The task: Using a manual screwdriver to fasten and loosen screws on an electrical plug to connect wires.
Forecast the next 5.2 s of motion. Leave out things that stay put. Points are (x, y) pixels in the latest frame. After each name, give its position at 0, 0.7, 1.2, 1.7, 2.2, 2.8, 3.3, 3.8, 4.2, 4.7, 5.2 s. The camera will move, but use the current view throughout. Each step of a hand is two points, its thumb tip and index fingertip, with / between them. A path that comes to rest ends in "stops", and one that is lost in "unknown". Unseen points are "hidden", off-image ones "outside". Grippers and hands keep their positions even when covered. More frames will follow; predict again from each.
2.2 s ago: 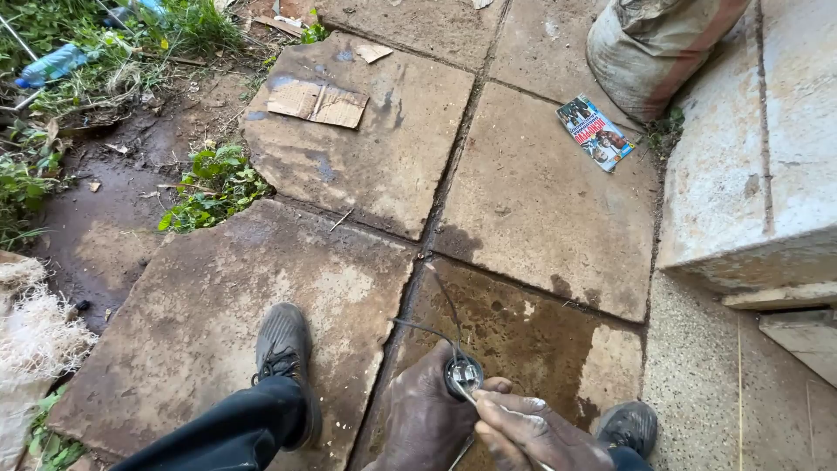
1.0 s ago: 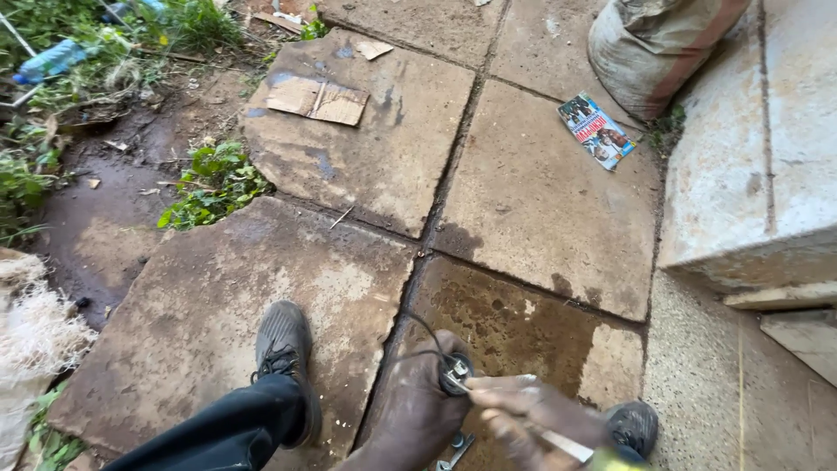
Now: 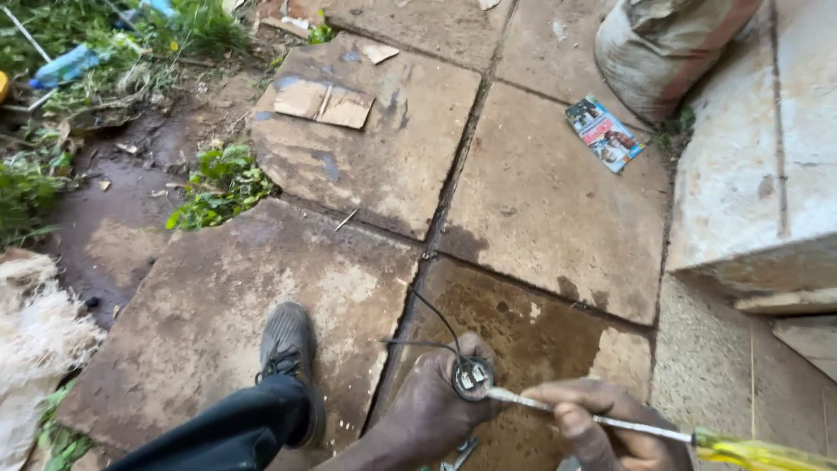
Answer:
black cylindrical capacitor with two wires: (472, 378) (462, 364) (461, 364) (485, 401) (490, 429) (486, 422) (482, 422) (446, 374) (477, 396) (468, 397) (441, 357)
yellow-handled screwdriver: (687, 438) (573, 456) (600, 455) (651, 371) (627, 366) (640, 387) (639, 381) outside outside (550, 470) (555, 467)
left hand: (510, 402)/(487, 392) (499, 391)/(476, 380) (479, 369)/(466, 375) (491, 412)/(497, 412) (506, 448)/(492, 441) (496, 438)/(481, 420) (486, 430)/(496, 413) (486, 376)/(468, 371) (524, 431)/(502, 413) (504, 402)/(485, 398) (485, 362)/(455, 366)
right hand: (564, 407)/(538, 393) (509, 420)/(494, 388) (549, 430)/(529, 407) (558, 386)/(534, 399) (548, 405)/(527, 420) (544, 402)/(520, 415) (546, 404)/(522, 412) outside/(477, 427) (519, 434)/(518, 452) (505, 452)/(511, 448) (507, 449)/(510, 450)

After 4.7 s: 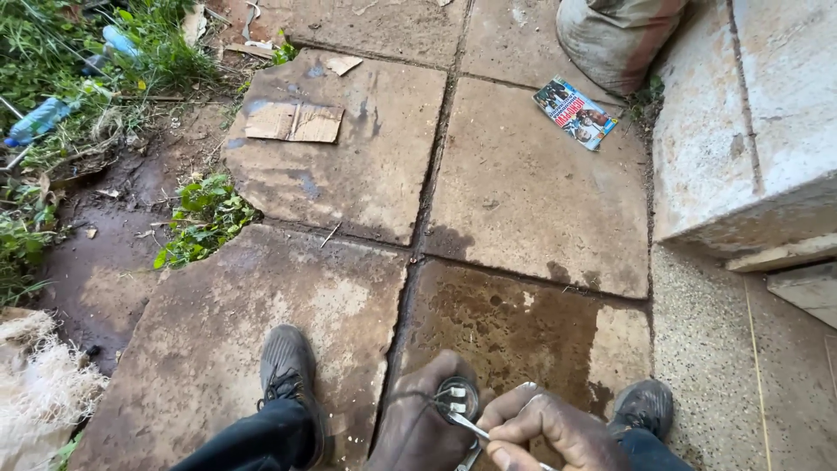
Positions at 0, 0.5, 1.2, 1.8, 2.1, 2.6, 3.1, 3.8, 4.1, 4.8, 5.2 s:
black cylindrical capacitor with two wires: (456, 399) (426, 362) (494, 323) (570, 384) (594, 384) (647, 369) (652, 354) (496, 344) (497, 345) (499, 341) (502, 361)
yellow-handled screwdriver: (536, 462) (541, 459) (605, 407) (706, 375) (697, 352) (727, 309) (714, 305) (763, 307) (725, 357) (673, 447) (689, 467)
left hand: (492, 399)/(472, 397) (469, 362)/(441, 369) (547, 319)/(556, 317) (443, 294)/(561, 285) (459, 296)/(573, 296) (456, 307)/(585, 309) (546, 376)/(513, 283) (500, 377)/(508, 343) (527, 372)/(516, 346) (540, 361)/(510, 349) (548, 369)/(529, 364)
right hand: (492, 450)/(496, 445) (495, 447)/(496, 447) (518, 369)/(494, 324) (623, 357)/(571, 364) (645, 342)/(592, 362) (683, 349)/(661, 340) (680, 313)/(656, 336) (758, 283)/(670, 308) (628, 350)/(616, 359) (553, 398)/(556, 386) (554, 415)/(552, 402)

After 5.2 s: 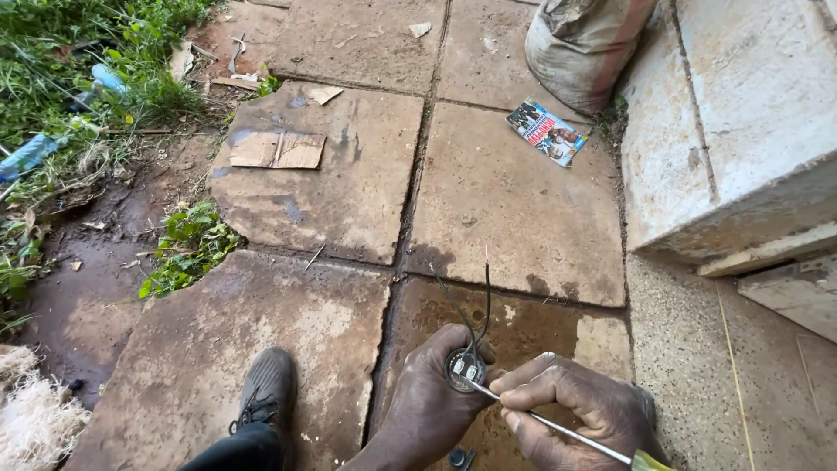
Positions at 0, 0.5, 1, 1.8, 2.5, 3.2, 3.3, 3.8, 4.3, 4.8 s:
black cylindrical capacitor with two wires: (466, 370) (470, 377) (464, 364) (462, 354) (487, 421) (451, 390) (461, 392) (463, 399) (473, 428) (465, 402)
yellow-handled screwdriver: (621, 457) (613, 452) (619, 440) (573, 453) (651, 430) (677, 439) (672, 431) (659, 422) (646, 425) (645, 434)
left hand: (508, 376)/(490, 372) (505, 374)/(488, 367) (498, 359)/(477, 371) (481, 358)/(469, 349) (385, 359)/(498, 444) (475, 397)/(474, 385) (473, 389)/(481, 389) (468, 395)/(478, 394) (493, 440)/(494, 429) (508, 406)/(484, 394)
right hand: (506, 416)/(503, 404) (518, 420)/(512, 420) (508, 411)/(498, 389) (481, 390)/(480, 382) (528, 447)/(527, 438) (549, 437)/(549, 428) (545, 431)/(543, 424) (543, 435)/(543, 427) (532, 455)/(534, 445) (521, 436)/(517, 428)

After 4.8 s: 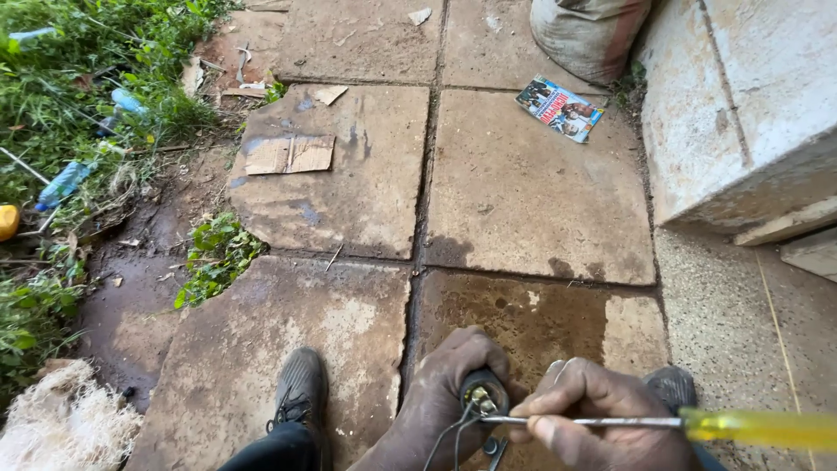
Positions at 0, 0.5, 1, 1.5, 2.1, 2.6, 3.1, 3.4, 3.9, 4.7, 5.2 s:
black cylindrical capacitor with two wires: (483, 395) (479, 395) (507, 405) (501, 422) (500, 402) (491, 395) (485, 385) (487, 385) (482, 377) (502, 432) (500, 421)
yellow-handled screwdriver: (670, 423) (667, 431) (655, 356) (632, 371) (644, 364) (672, 349) (641, 355) (644, 355) (662, 382) (673, 375) (673, 357)
left hand: (527, 397)/(501, 387) (517, 398)/(502, 389) (535, 436)/(541, 388) (528, 415)/(537, 469) (538, 421)/(519, 405) (504, 414)/(491, 408) (525, 394)/(497, 396) (519, 391)/(495, 396) (518, 390)/(494, 388) (537, 450)/(527, 434) (535, 449)/(507, 422)
right hand: (540, 428)/(535, 420) (535, 432)/(528, 419) (553, 397)/(557, 394) (549, 417)/(548, 411) (559, 390)/(559, 382) (578, 363)/(573, 350) (539, 370)/(546, 368) (540, 364)/(545, 361) (539, 376)/(551, 369) (549, 407)/(561, 394) (551, 393)/(568, 385)

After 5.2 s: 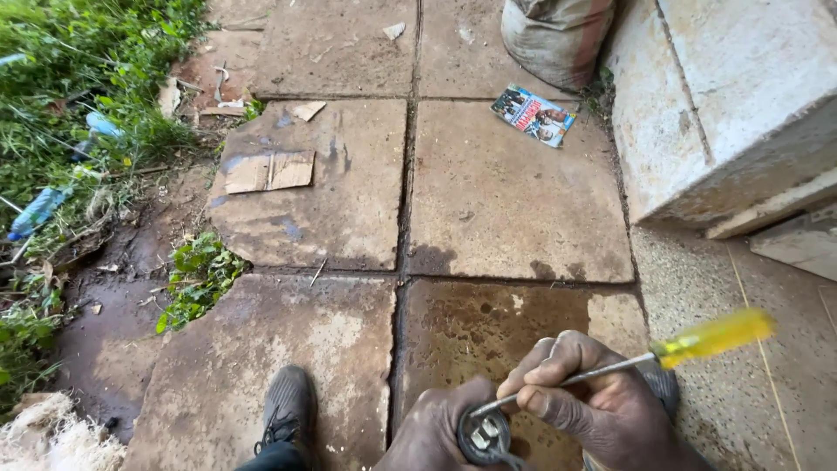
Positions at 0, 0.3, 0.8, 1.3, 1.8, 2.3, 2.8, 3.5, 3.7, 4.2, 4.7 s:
black cylindrical capacitor with two wires: (484, 433) (480, 432) (468, 430) (447, 372) (426, 352) (421, 354) (395, 373) (391, 420) (392, 440) (377, 414) (375, 389)
yellow-handled screwdriver: (638, 360) (618, 366) (658, 364) (584, 350) (607, 328) (539, 384) (514, 421) (491, 433) (492, 448) (470, 461) (441, 470)
right hand: (527, 402)/(542, 394) (530, 445)/(540, 426) (548, 380)/(540, 360) (559, 380)/(542, 320) (597, 427)/(576, 282) (550, 408)/(517, 354) (530, 438)/(503, 408) (514, 445)/(486, 427) (508, 452)/(482, 434) outside/(455, 442) outside/(437, 458)

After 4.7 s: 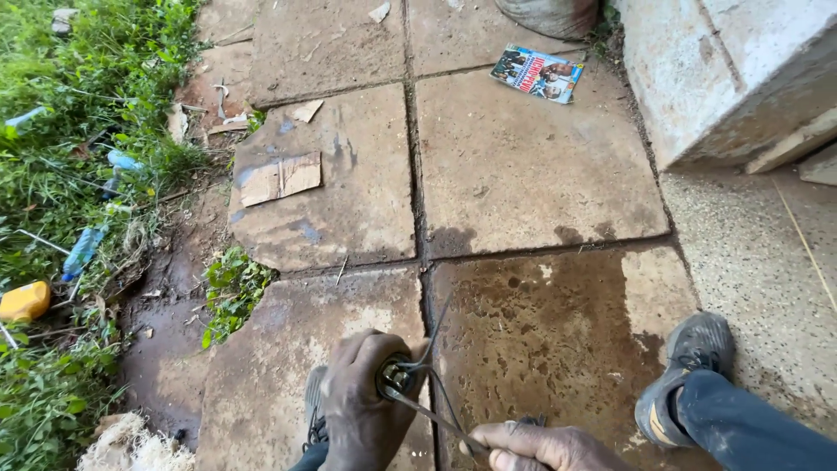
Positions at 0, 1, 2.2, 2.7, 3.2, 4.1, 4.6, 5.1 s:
black cylindrical capacitor with two wires: (396, 377) (406, 382) (401, 362) (406, 385) (425, 406) (414, 382) stops
yellow-handled screwdriver: (477, 446) (500, 422) hidden (526, 410) (528, 414) (504, 428) (498, 416) (531, 396)
left hand: (429, 349)/(406, 357) (446, 369)/(420, 373) (435, 337)/(409, 345) (451, 378)/(428, 364) (462, 406)/(445, 408) (447, 371)/(436, 382) (438, 348)/(416, 358) (438, 365)/(410, 375)
right hand: (500, 453)/(472, 435) (516, 437)/(488, 412) unknown

